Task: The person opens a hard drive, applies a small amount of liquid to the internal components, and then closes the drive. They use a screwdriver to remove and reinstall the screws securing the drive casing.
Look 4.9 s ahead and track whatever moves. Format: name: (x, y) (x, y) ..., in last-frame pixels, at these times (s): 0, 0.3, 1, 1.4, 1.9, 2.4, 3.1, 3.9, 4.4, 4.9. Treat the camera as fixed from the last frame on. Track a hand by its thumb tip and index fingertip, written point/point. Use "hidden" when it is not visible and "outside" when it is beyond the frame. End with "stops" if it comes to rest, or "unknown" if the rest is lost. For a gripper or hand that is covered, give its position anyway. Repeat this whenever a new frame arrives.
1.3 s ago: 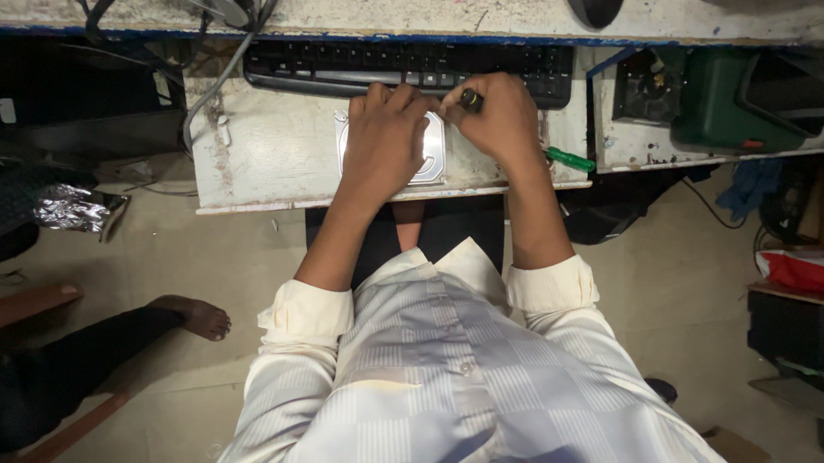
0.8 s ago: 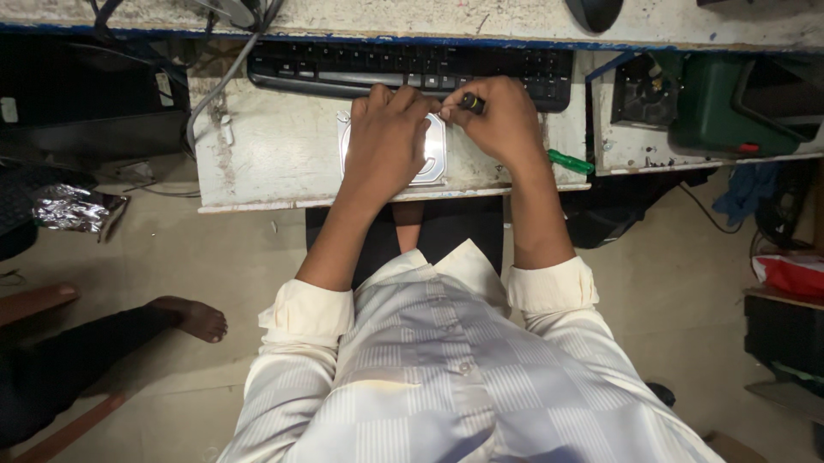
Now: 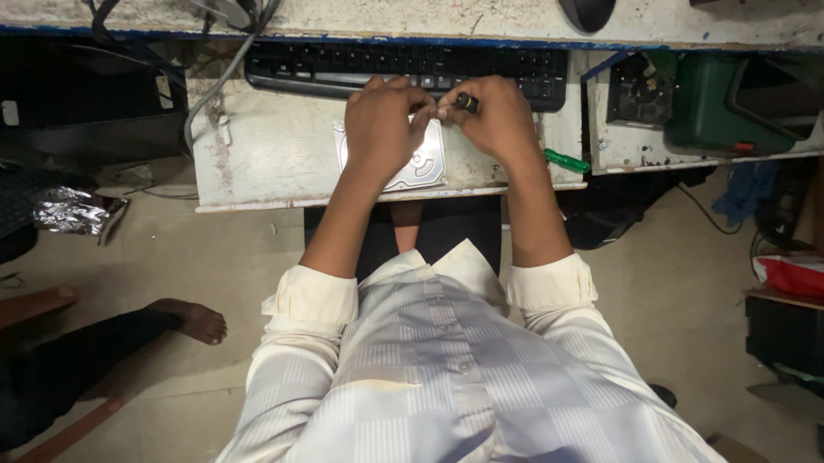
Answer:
black and yellow screwdriver: (463, 102) (465, 100) (540, 86) (509, 86) (507, 86) (508, 83) (498, 86) (470, 95) (462, 95) (472, 82)
right hand: (443, 113)/(442, 102) (443, 110)/(441, 99) (548, 72)/(585, 31) (517, 74)/(544, 44) (512, 74)/(537, 42) (513, 73)/(537, 41) (494, 77)/(518, 45) (458, 95)/(467, 57) (448, 100)/(453, 57) (464, 93)/(479, 48)

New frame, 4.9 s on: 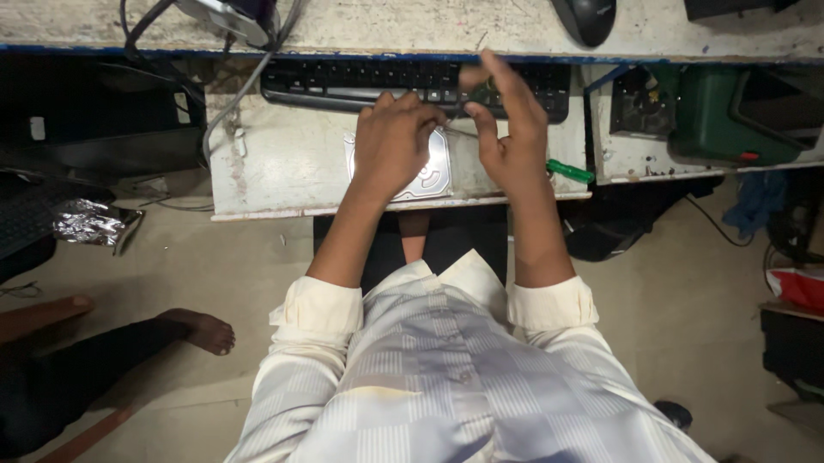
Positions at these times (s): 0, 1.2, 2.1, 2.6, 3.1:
right hand: (469, 105)/(482, 63) (451, 104)/(470, 76) (452, 103)/(461, 65) (461, 94)/(478, 48) (456, 101)/(474, 58)

